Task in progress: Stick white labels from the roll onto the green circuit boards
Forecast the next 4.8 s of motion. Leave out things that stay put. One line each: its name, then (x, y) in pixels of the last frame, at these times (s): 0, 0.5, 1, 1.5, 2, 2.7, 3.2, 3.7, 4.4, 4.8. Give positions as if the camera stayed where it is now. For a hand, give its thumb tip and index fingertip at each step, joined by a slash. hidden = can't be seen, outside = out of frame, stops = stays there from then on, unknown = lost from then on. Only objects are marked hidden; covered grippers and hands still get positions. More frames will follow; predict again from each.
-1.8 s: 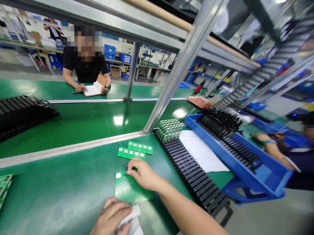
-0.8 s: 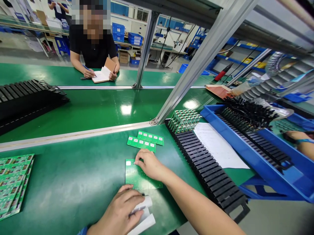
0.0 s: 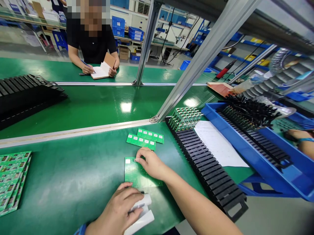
white label roll strip: (141, 212) (142, 212) (142, 212) (142, 212) (141, 212) (141, 213) (130, 207) (131, 216) (138, 210) (138, 209)
left hand: (141, 204)/(146, 200) (142, 205)/(146, 201) (142, 205)/(146, 200) (141, 205)/(146, 200) (143, 206)/(146, 201) (141, 206)/(146, 201) (134, 197)/(132, 191) (132, 200)/(132, 197) (135, 202)/(138, 197) (136, 202)/(139, 196)
right hand: (137, 159)/(137, 161) (135, 160)/(135, 161) (135, 160)/(135, 162) (135, 160)/(135, 162) (135, 160)/(135, 162) (134, 161)/(133, 153) (140, 187)/(135, 185) (137, 194)/(134, 196) (146, 160)/(148, 163) (141, 160)/(143, 163)

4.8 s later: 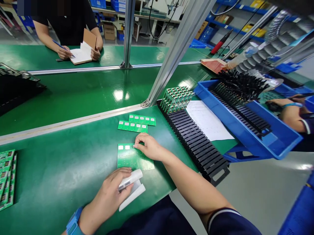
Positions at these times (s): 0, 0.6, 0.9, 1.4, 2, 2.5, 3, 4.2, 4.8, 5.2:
white label roll strip: (132, 187) (132, 186) (132, 186) (132, 186) (123, 192) (123, 192) (125, 191) (133, 183) stops
left hand: (130, 182)/(132, 177) (130, 181)/(133, 176) (129, 182)/(133, 176) (130, 181)/(132, 175) (126, 182)/(122, 169) (125, 181)/(122, 166) (126, 179)/(120, 164) (133, 179)/(133, 168) stops
right hand: (134, 145)/(136, 147) (134, 146)/(135, 147) (134, 147)/(135, 148) (133, 146)/(134, 142) (124, 181)/(122, 181) (126, 179)/(123, 182) (126, 178)/(129, 182) (141, 145)/(143, 147) stops

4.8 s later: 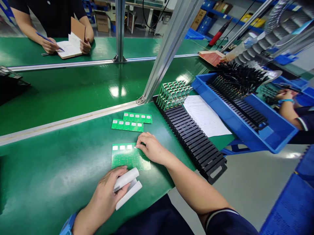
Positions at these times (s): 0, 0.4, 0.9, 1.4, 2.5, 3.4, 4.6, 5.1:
white label roll strip: (128, 186) (128, 187) (127, 187) (126, 189) (117, 195) (130, 186) stops
left hand: (127, 182)/(126, 171) (126, 182)/(127, 171) (126, 182)/(126, 171) (126, 185)/(121, 170) (122, 182)/(112, 160) (130, 180)/(127, 161) (129, 180)/(128, 164) (128, 180)/(127, 164)
right hand: (137, 145)/(138, 147) (137, 146)/(138, 147) (136, 144)/(137, 145) (132, 156)/(129, 154) (125, 183)/(123, 187) (145, 144)/(146, 148) (144, 147)/(145, 141) (141, 146)/(145, 145)

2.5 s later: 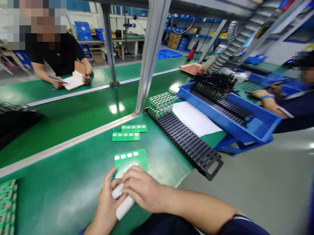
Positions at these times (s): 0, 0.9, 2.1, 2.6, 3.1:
white label roll strip: (123, 199) (134, 189) stops
left hand: (127, 189)/(116, 169) (133, 185)/(129, 167) (133, 186)/(130, 170) (132, 186)/(129, 170) (130, 184)/(128, 170)
right hand: (128, 184)/(127, 188) (144, 152)/(145, 154) (144, 154)/(144, 149) (142, 154)/(144, 152) (138, 156)/(141, 151)

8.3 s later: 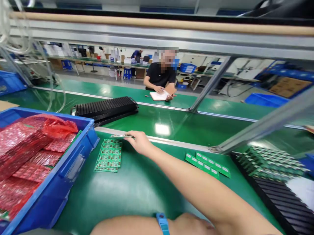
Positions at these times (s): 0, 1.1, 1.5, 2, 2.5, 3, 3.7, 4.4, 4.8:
white label roll strip: hidden (169, 168) (171, 171) (177, 180) (175, 181) (188, 194) (202, 202) (211, 217) (206, 216)
green circuit board panel: (122, 136) (211, 198) (212, 199) (215, 192) stops
left hand: outside (176, 168)/(167, 159) (179, 172)/(170, 162) (186, 184)/(178, 174) (180, 179)/(176, 172) (191, 190)/(181, 178) (196, 197)/(196, 190) (203, 205)/(213, 200) (200, 205)/(212, 202)
right hand: (126, 138)/(124, 137) (211, 207)/(208, 181) (218, 222)/(208, 183) unknown

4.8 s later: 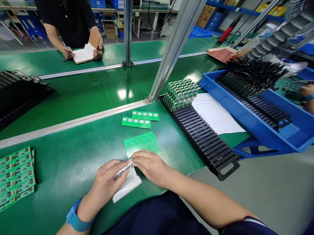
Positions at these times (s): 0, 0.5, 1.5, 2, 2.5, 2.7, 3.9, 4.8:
white label roll strip: (126, 180) (125, 177) (139, 184) (139, 184) (140, 183) (139, 183) (127, 180) (126, 178)
left hand: (125, 170)/(131, 164) (127, 168)/(130, 163) (138, 178)/(144, 171) (139, 177)/(144, 170) (139, 178)/(144, 170) (139, 177)/(144, 170) (128, 168)/(127, 164) (126, 166)/(126, 162)
right hand: (134, 163)/(128, 163) (137, 163)/(134, 166) (127, 141)/(128, 143) (127, 142)/(128, 145) (127, 143)/(128, 144) (127, 143)/(128, 144) (130, 163)/(126, 166) (129, 163)/(124, 163)

